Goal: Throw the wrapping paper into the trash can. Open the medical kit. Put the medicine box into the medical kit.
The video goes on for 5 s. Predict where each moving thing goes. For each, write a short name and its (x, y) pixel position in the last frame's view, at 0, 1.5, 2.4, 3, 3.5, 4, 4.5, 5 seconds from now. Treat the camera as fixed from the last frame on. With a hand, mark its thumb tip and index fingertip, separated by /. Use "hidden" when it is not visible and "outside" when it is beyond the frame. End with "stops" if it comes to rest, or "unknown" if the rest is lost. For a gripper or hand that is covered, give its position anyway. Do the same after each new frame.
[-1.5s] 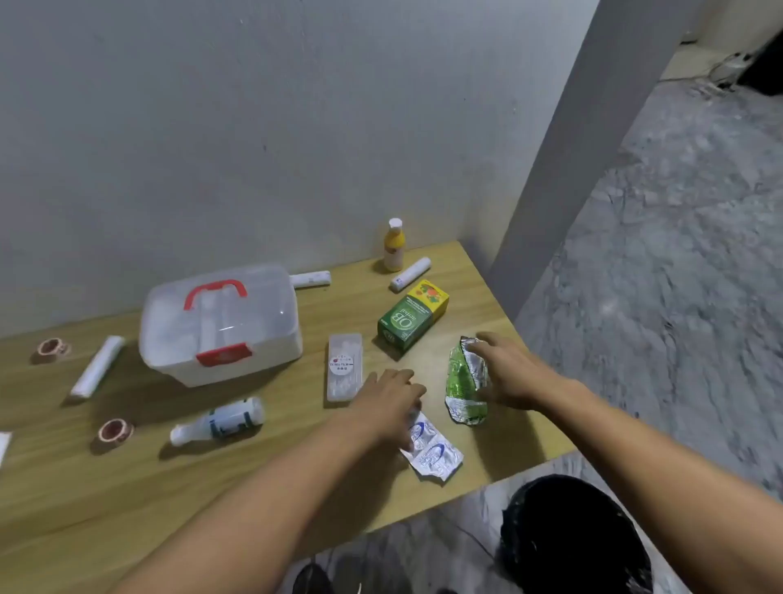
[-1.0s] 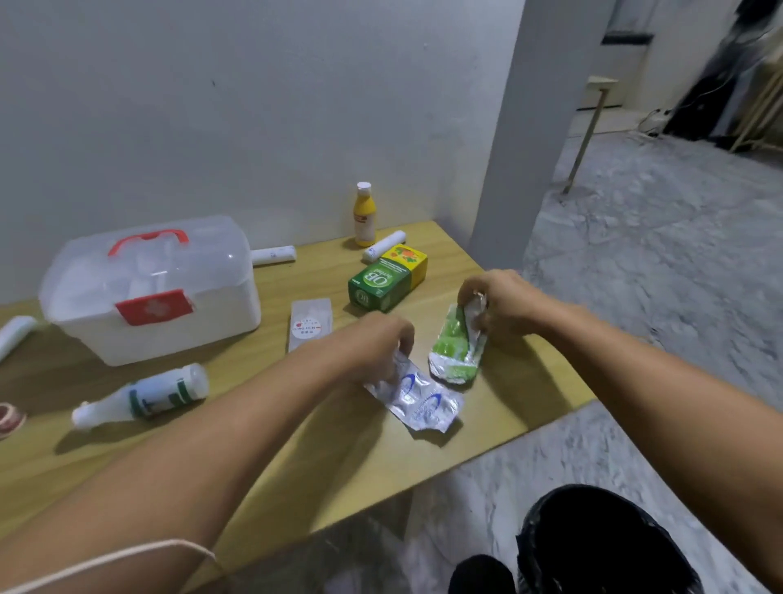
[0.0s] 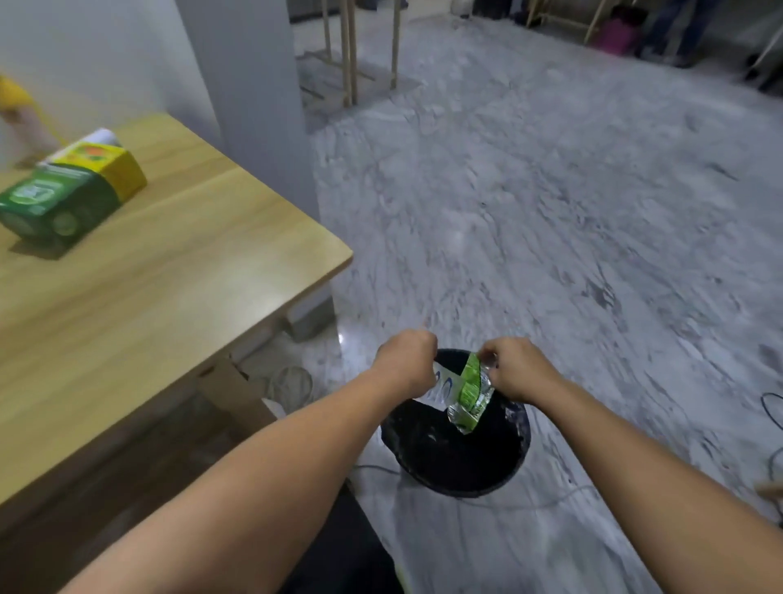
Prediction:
green and yellow medicine box: (71, 194) (71, 194) (71, 194) (71, 194) (71, 194) (71, 194) (71, 194) (66, 209)
left hand: (418, 367)/(427, 356) outside outside outside outside outside outside outside
right hand: (497, 371)/(479, 358) outside outside outside outside outside outside outside

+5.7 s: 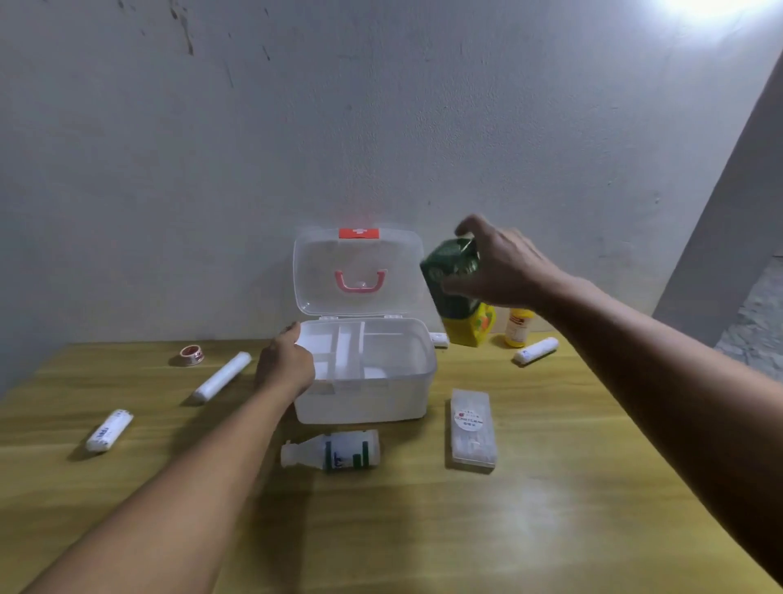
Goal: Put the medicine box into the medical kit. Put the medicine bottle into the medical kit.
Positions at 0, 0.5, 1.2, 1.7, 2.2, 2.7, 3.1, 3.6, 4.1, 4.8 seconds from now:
green and yellow medicine box: (459, 291) (388, 333) (372, 365) (369, 359) (373, 364) stops
flat clear plastic case: (472, 427) (472, 427) (472, 427) (472, 427) (472, 427) (472, 427) (472, 427) (451, 433) (462, 433) (383, 348)
left hand: (288, 349)/(294, 321) (323, 329)/(324, 317) (327, 338)/(318, 316) (327, 340)/(319, 320) (339, 331)/(330, 320) (338, 334)/(326, 316) stops
right hand: (438, 282)/(454, 232) (386, 300)/(419, 303) (387, 355)/(392, 359) (367, 379)/(386, 359) (430, 331)/(427, 322) (454, 362)/(452, 356) (471, 403)/(470, 386) (502, 436)/(467, 407) (510, 443)/(489, 408) (408, 360)/(410, 340)

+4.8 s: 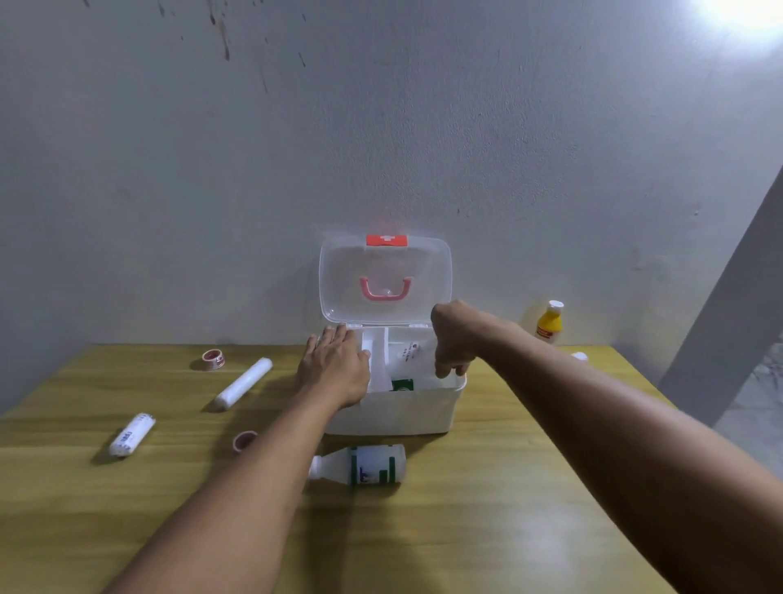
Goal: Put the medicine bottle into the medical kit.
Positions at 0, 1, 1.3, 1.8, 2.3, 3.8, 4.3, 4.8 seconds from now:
yellow bottle with white cap: (549, 325) (549, 325) (549, 325) (551, 332) (527, 345) (402, 373) stops
white bottle with green label: (362, 465) (362, 465) (362, 465) (362, 465) (362, 465) (362, 465) (352, 461) (402, 442)
left hand: (365, 346)/(351, 321) (370, 345)/(360, 335) (448, 355)/(428, 338) (477, 369)/(464, 336) (477, 346)/(464, 337) (340, 341)/(337, 322) (317, 351)/(317, 331) (322, 347)/(321, 328)
right hand: (436, 372)/(438, 351) (462, 338)/(441, 315) (530, 345)/(509, 329) (558, 332)/(550, 298) (536, 322)/(528, 314) (410, 364)/(405, 331) (364, 466)/(355, 445) (411, 457)/(391, 408)

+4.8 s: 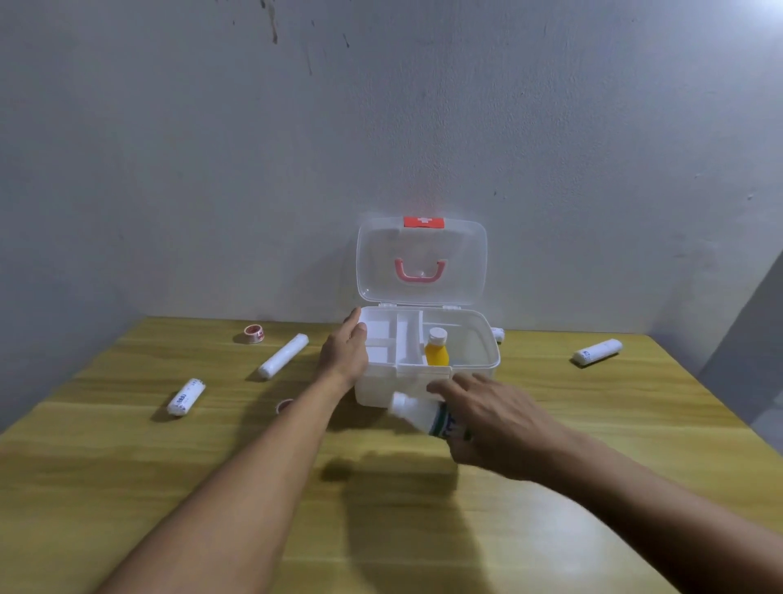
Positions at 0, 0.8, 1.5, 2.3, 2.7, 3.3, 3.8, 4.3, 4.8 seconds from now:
white bottle with green label: (434, 418) (470, 328) (465, 345) stops
white wrapped bandage roll: (597, 352) (597, 352) (597, 352) (574, 362) (561, 359) (541, 355) (536, 369) (538, 306) (522, 360)
white wrapped bandage roll: (498, 334) (498, 334) (498, 334) (498, 334) (500, 332) (519, 363) (521, 345) (506, 302) (474, 352)
left hand: (359, 324)/(358, 306) (388, 332)/(359, 305) (383, 321)/(363, 303) (395, 323)/(376, 299) stops
right hand: (447, 427)/(428, 382) (457, 336)/(471, 299) (461, 340)/(465, 320) (579, 358)/(577, 366) (493, 339)/(487, 332) (500, 346)/(506, 342) (503, 352)/(499, 323) (501, 285)/(491, 261) (473, 322)/(449, 294)

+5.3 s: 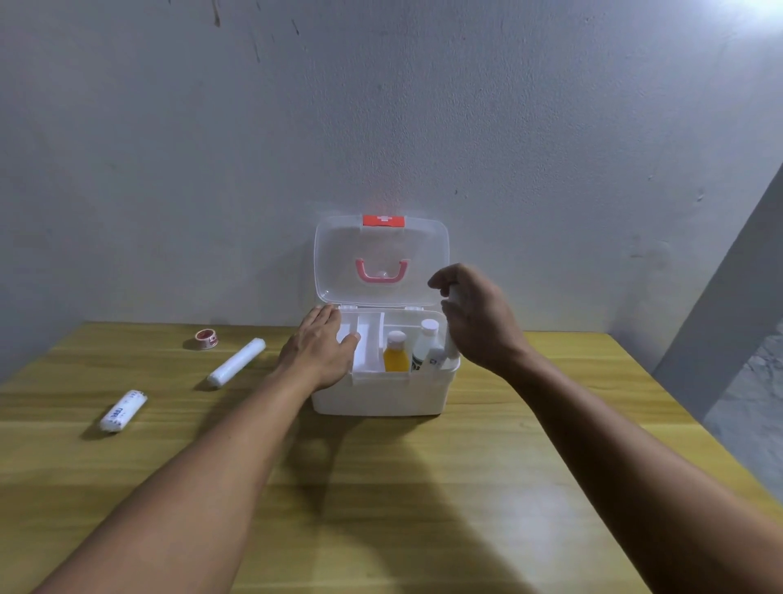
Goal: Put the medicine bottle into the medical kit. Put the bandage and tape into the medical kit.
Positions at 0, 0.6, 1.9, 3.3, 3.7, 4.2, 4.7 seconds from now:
long white bandage roll: (236, 363) (236, 363) (236, 363) (236, 363) (233, 363) (273, 316) (370, 311)
left hand: (353, 328)/(333, 302) (353, 328)/(333, 301) (354, 328)/(335, 301) (154, 406)/(155, 385) (189, 386)/(202, 363) (245, 333)/(251, 322) (347, 313)/(352, 305)
right hand: (453, 305)/(434, 284) (429, 334)/(437, 316) (434, 307)/(434, 302) (383, 386)/(385, 351) (379, 391)/(383, 352) (378, 390)/(380, 344) (379, 391)/(382, 344)

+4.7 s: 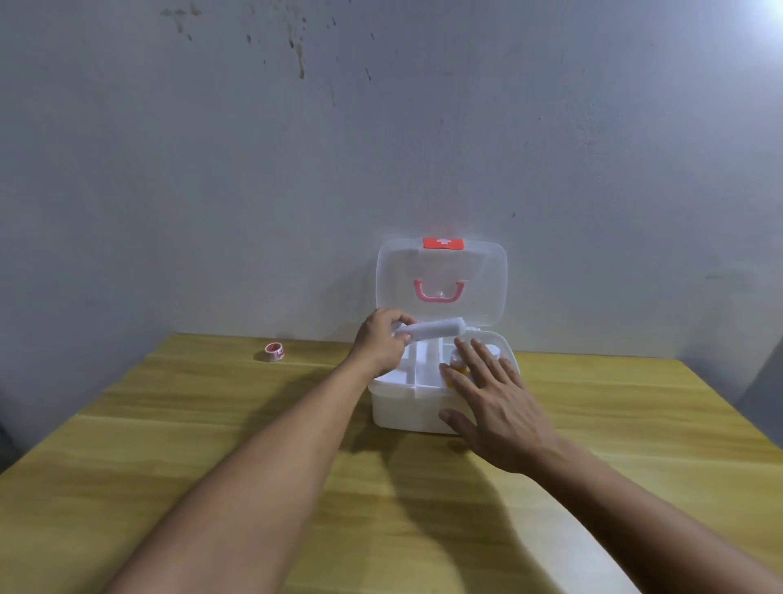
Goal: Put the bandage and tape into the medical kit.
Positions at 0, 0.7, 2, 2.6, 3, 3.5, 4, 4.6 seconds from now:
long white bandage roll: (429, 329) (417, 351) (425, 357) stops
red and white tape roll: (274, 352) (274, 352) (284, 355) (306, 393) (317, 403) (387, 347) (403, 356) (398, 352)
red and white tape roll: (306, 432) (306, 432) (306, 432) (306, 432) (318, 413) (362, 391) (406, 368) (409, 362)
left hand: (408, 331)/(413, 323) (394, 338)/(408, 321) (285, 361)/(289, 342) (327, 407)/(320, 387) (322, 425)/(328, 386) (396, 366)/(398, 335) (401, 374)/(415, 336) (411, 369)/(411, 359)
right hand: (442, 407)/(443, 361) (442, 409)/(446, 369) (461, 404)/(466, 350) stops

